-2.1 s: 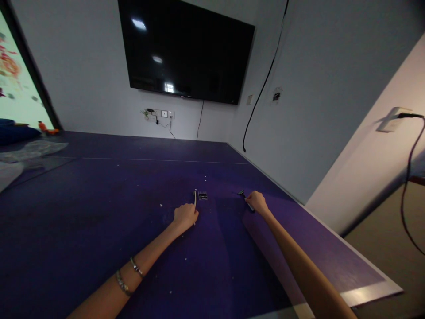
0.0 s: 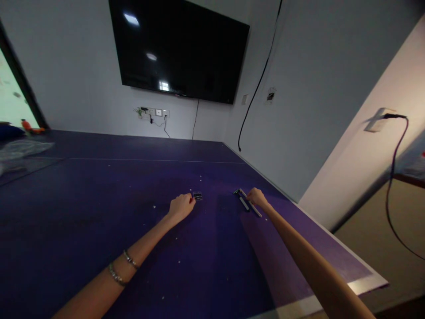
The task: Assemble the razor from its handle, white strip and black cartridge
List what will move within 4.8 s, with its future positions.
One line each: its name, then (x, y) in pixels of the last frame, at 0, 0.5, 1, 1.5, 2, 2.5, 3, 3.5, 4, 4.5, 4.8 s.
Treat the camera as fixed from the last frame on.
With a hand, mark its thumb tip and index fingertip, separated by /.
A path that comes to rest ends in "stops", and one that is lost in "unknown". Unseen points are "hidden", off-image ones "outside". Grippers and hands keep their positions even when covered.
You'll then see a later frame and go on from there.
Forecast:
black razor cartridge: (198, 196) (198, 196) (198, 195) (223, 205) (247, 194) (255, 199) stops
left hand: (194, 199)/(191, 203) (195, 201)/(194, 191) (198, 200)/(197, 191) (222, 213)/(221, 200) (208, 205)/(207, 197) (196, 208)/(196, 204) (195, 208)/(196, 204) (187, 202)/(188, 200) (161, 199)/(162, 195) (162, 204)/(162, 197) (162, 203)/(162, 198)
right hand: (248, 199)/(247, 200) (249, 194)/(248, 195) (240, 200)/(235, 199) (227, 217)/(220, 201) (250, 201)/(243, 192) (258, 205)/(250, 195) (258, 205)/(251, 194) (237, 194)/(234, 189) (208, 203)/(208, 195) (209, 205)/(209, 198) (209, 205)/(208, 199)

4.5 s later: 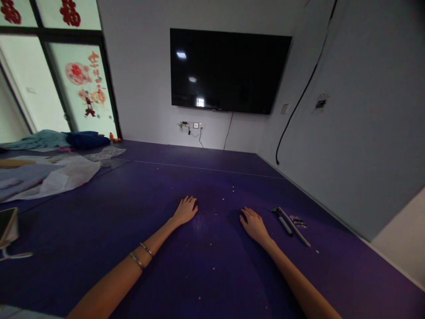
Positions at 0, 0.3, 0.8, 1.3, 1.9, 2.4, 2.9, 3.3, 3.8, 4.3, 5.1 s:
gray and black razor handle: (284, 222) (284, 222) (284, 222) (284, 222) (283, 220) (283, 219) (282, 219) (259, 206) (234, 201) (223, 208) (206, 209)

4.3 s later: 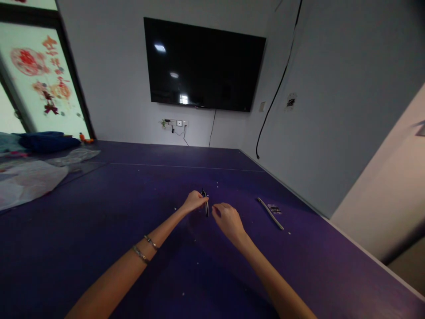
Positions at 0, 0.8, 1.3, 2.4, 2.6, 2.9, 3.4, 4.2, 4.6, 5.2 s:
gray and black razor handle: (207, 205) (190, 207) stops
long white strip: (271, 214) (271, 214) (271, 214) (268, 211) (256, 209) (222, 206) (204, 207) stops
left hand: (208, 197)/(204, 206) (193, 202)/(189, 206) (195, 201)/(188, 207) (193, 206)/(190, 209) (193, 206)/(190, 209) (193, 207)/(191, 209) (194, 207)/(190, 209) (190, 200)/(187, 206) stops
right hand: (215, 208)/(213, 210) (219, 211)/(222, 223) (222, 210)/(224, 221) (267, 213)/(271, 218) (255, 210)/(258, 215) (223, 206)/(225, 210) (203, 206)/(206, 208) (244, 204)/(240, 196) (281, 210)/(271, 201) (279, 212)/(267, 202)

